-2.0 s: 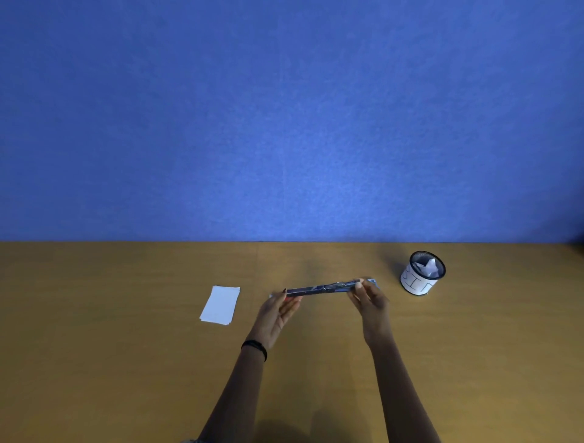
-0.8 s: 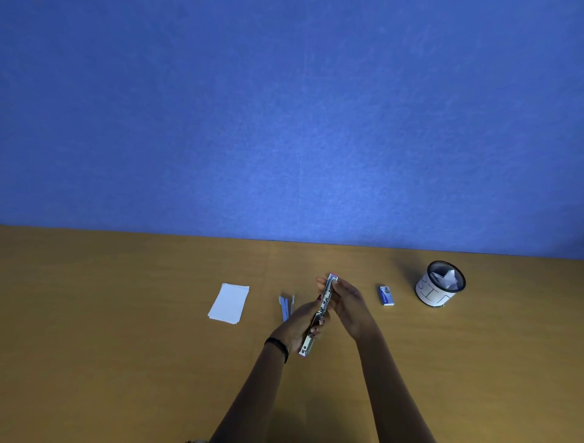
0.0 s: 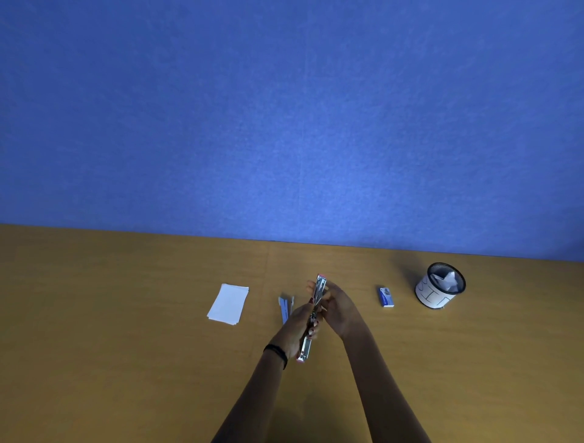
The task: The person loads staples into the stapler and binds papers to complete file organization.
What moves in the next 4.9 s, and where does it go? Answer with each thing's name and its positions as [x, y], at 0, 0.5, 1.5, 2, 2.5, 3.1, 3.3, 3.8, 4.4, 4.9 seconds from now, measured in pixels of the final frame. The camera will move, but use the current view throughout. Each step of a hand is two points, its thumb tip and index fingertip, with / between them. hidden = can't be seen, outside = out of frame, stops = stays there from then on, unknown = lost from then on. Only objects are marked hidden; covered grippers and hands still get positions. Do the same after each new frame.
pink and metal stapler: [312, 319] [310, 313] [300, 299] [309, 287] [333, 284] [305, 304] [308, 302] [311, 306] [327, 318] [329, 331]
left hand: [314, 305]/[320, 315] [308, 296]/[318, 306] [295, 286]/[307, 295] [306, 279]/[316, 288] [327, 281]/[330, 287] [303, 296]/[308, 304] [310, 296]/[313, 301] [312, 300]/[315, 307] [329, 310]/[334, 318] [339, 323]/[345, 326]
right hand: [323, 297]/[313, 282] [319, 297]/[315, 297] [316, 303]/[308, 300] [333, 288]/[317, 284] [339, 299]/[324, 290] [353, 304]/[354, 302] [385, 291]/[386, 293] [449, 277]/[446, 275] [405, 287]/[397, 282] [344, 307]/[341, 298]

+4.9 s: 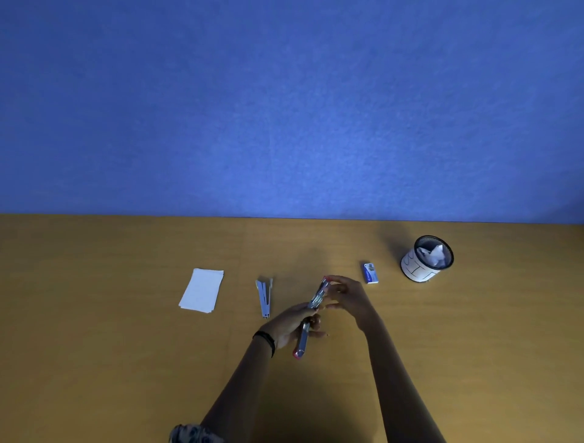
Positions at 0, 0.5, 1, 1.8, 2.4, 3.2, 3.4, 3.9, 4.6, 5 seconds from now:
pink and metal stapler: [309, 317] [308, 329] [307, 339] [309, 342] stops
small blue staple box: [370, 273] [370, 273] [370, 273] [370, 273] [354, 286] [294, 293] stops
left hand: [319, 309]/[326, 309] [319, 324]/[325, 319] [308, 334]/[304, 313] [310, 327]/[306, 299] [311, 296]/[308, 284] [294, 291]/[284, 285] [287, 290]/[280, 289] [285, 285]/[283, 288] stops
right hand: [325, 290]/[322, 280] [321, 299]/[317, 292] [316, 306]/[315, 302] [365, 288]/[355, 259] [359, 294]/[353, 273] [304, 307]/[298, 285] [302, 312]/[297, 294] [304, 310]/[301, 300] [313, 303]/[306, 299] [308, 304]/[304, 303]

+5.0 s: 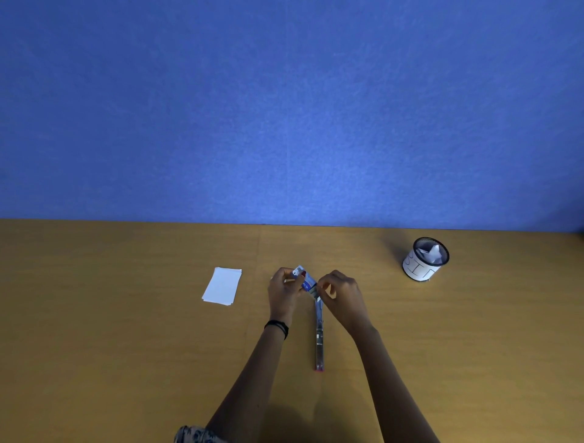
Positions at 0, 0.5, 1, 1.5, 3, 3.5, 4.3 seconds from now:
left hand: [303, 273]/[299, 277] [302, 275]/[297, 279] [302, 274]/[298, 276] [303, 275]/[299, 277] [299, 286]/[299, 283] [302, 284]/[302, 278] [309, 279]/[308, 272]
right hand: [320, 289]/[317, 288] [319, 293]/[314, 287] [318, 294]/[313, 291] [322, 292]/[316, 292] [332, 290]/[326, 290] [319, 297]/[321, 283] [319, 293]/[316, 278]

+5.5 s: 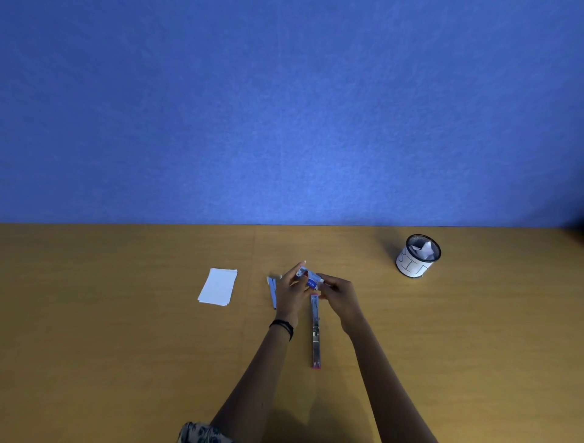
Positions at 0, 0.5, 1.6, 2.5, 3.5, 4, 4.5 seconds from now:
small blue staple box: [310, 279] [310, 280] [369, 275] [364, 270] stops
left hand: [308, 273]/[305, 262] [307, 277]/[302, 267] [324, 313]/[325, 291] [323, 318]/[316, 290] stops
right hand: [321, 285]/[311, 275] [320, 287]/[306, 283] [365, 282]/[370, 285] [369, 292]/[363, 280] [319, 308]/[318, 307] unknown

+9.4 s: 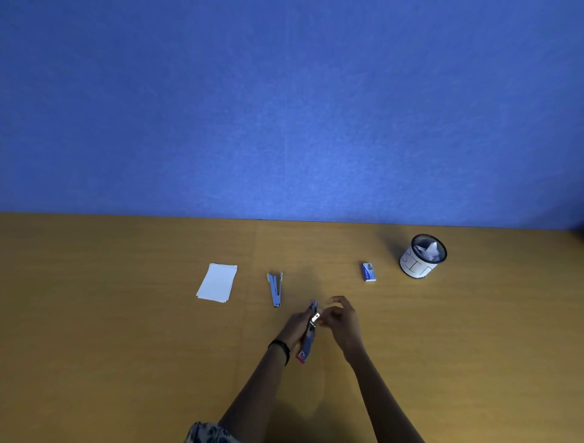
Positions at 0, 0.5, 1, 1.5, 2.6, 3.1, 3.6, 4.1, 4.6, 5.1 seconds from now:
pink and metal stapler: [308, 332] [315, 330] [314, 320] [306, 295] [331, 293] [335, 294] [329, 292] [327, 295] [323, 292] [321, 294]
left hand: [316, 304]/[323, 322] [321, 304]/[326, 320] [312, 297]/[319, 310] [297, 280]/[309, 295] [330, 288]/[335, 299] [326, 315]/[324, 324] [239, 284]/[231, 283] [232, 279]/[222, 261] [231, 280]/[230, 264] [230, 282]/[230, 265]
right hand: [323, 312]/[325, 307] [327, 307]/[327, 305] [327, 311]/[322, 305] [308, 309]/[304, 298] [349, 269]/[328, 270] [349, 267]/[327, 273] [336, 265]/[319, 277] [332, 268]/[318, 280] [327, 268]/[313, 281] [324, 269]/[311, 283]

